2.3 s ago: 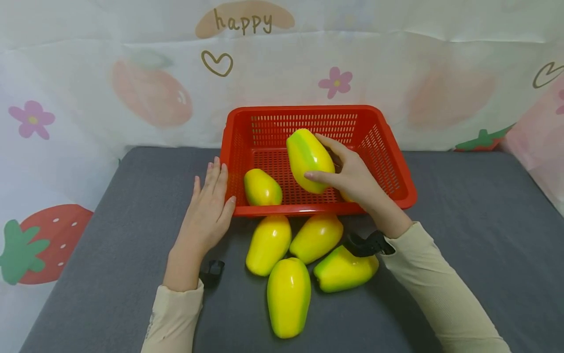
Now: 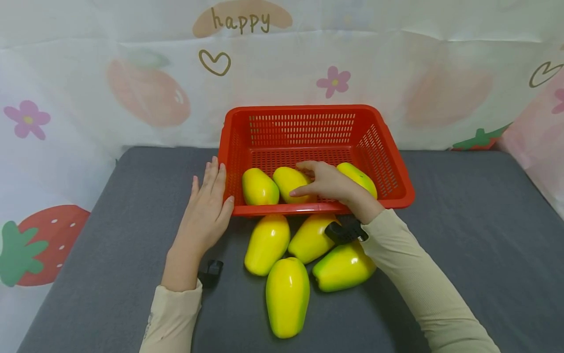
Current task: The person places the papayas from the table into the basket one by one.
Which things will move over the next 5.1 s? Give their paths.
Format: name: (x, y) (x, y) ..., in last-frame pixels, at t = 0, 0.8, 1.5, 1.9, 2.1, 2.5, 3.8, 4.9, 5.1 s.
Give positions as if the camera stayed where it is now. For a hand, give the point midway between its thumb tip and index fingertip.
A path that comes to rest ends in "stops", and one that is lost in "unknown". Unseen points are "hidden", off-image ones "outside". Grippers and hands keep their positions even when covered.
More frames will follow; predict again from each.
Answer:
yellow-green papaya: (344, 268) (344, 268) (344, 268) (344, 268) (344, 268) (344, 268) (344, 268) (348, 280) (349, 282)
right hand: (288, 177) (301, 181) (298, 181) (301, 175) (307, 177) (323, 190) (347, 236) (341, 264) (342, 269)

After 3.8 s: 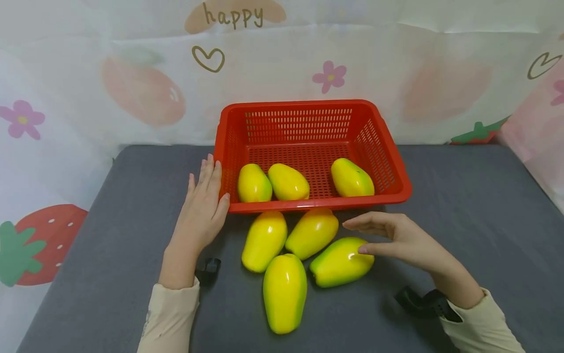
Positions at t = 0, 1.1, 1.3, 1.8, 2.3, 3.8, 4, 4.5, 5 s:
yellow-green papaya: (342, 262) (345, 276) (346, 278) (346, 279) (346, 279) (355, 265) (356, 259) (358, 242) (366, 221)
right hand: (344, 232) (339, 260) (339, 265) (338, 266) (338, 265) (348, 253) (349, 247) (354, 233) (364, 215)

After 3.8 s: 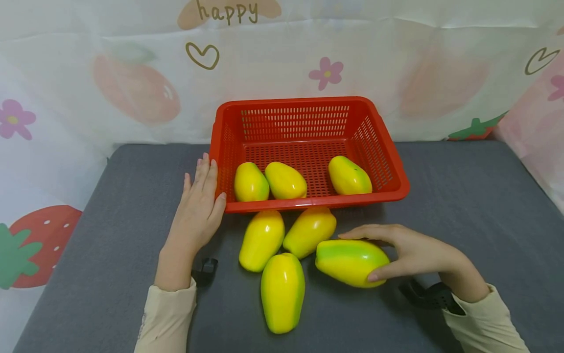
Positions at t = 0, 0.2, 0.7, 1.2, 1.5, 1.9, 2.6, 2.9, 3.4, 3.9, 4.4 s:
yellow-green papaya: (352, 263) (353, 257) (355, 240) (363, 219) (359, 197) (350, 177) (331, 163) (324, 161) (318, 162) (319, 166) (319, 167)
right hand: (346, 251) (347, 245) (352, 231) (362, 213) (359, 191) (350, 172) (328, 157) (321, 155) (314, 156) (314, 159) (313, 162)

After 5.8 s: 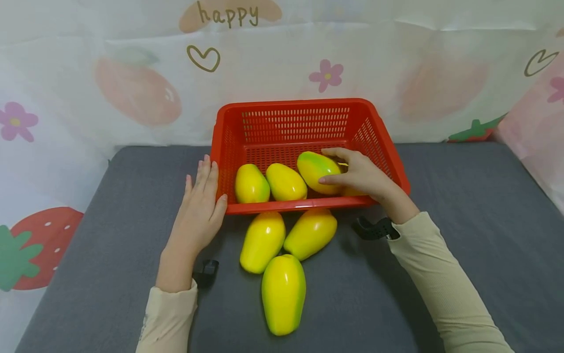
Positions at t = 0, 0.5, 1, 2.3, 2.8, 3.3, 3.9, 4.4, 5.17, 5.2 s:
yellow-green papaya: (284, 294) (284, 294) (284, 294) (284, 294) (282, 296) (283, 307) (282, 309) (280, 313) stops
right hand: (315, 167) (317, 163) (321, 177) (289, 261) (285, 264) (283, 271) (281, 280) (279, 286) (275, 293) (275, 293)

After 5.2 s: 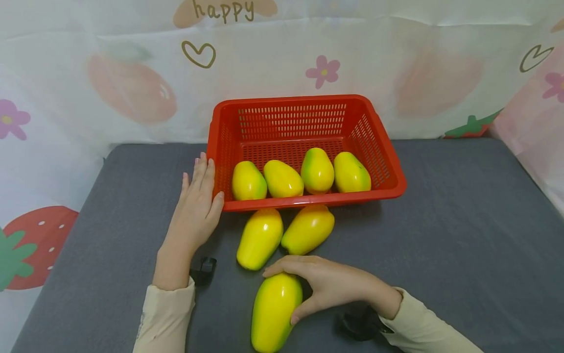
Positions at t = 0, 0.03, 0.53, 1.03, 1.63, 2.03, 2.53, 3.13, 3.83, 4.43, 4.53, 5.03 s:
yellow-green papaya: (277, 313) (277, 313) (276, 314) (276, 315) (280, 312) (280, 314) (281, 298) (283, 269) (279, 237) (276, 208) (275, 203) (275, 180)
right hand: (273, 289) (273, 289) (273, 296) (274, 296) (278, 295) (278, 296) (281, 281) (285, 254) (284, 228) (282, 203) (282, 198) (281, 177)

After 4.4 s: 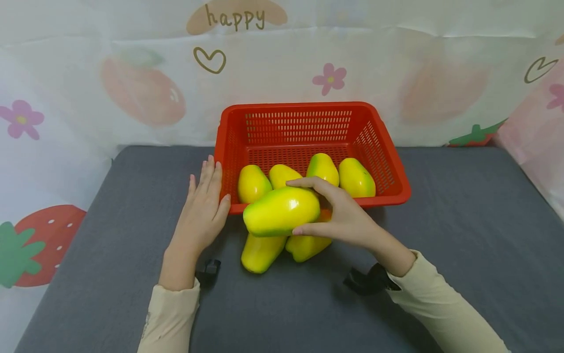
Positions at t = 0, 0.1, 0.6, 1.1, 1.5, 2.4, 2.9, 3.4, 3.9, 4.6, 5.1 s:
yellow-green papaya: (281, 212) (281, 207) (281, 185) (283, 166) (279, 152) (273, 130) (275, 143) (274, 148) (275, 153) stops
right hand: (288, 207) (287, 202) (287, 181) (287, 164) (283, 149) (276, 127) (275, 139) (273, 143) (275, 143) (278, 133) (289, 142)

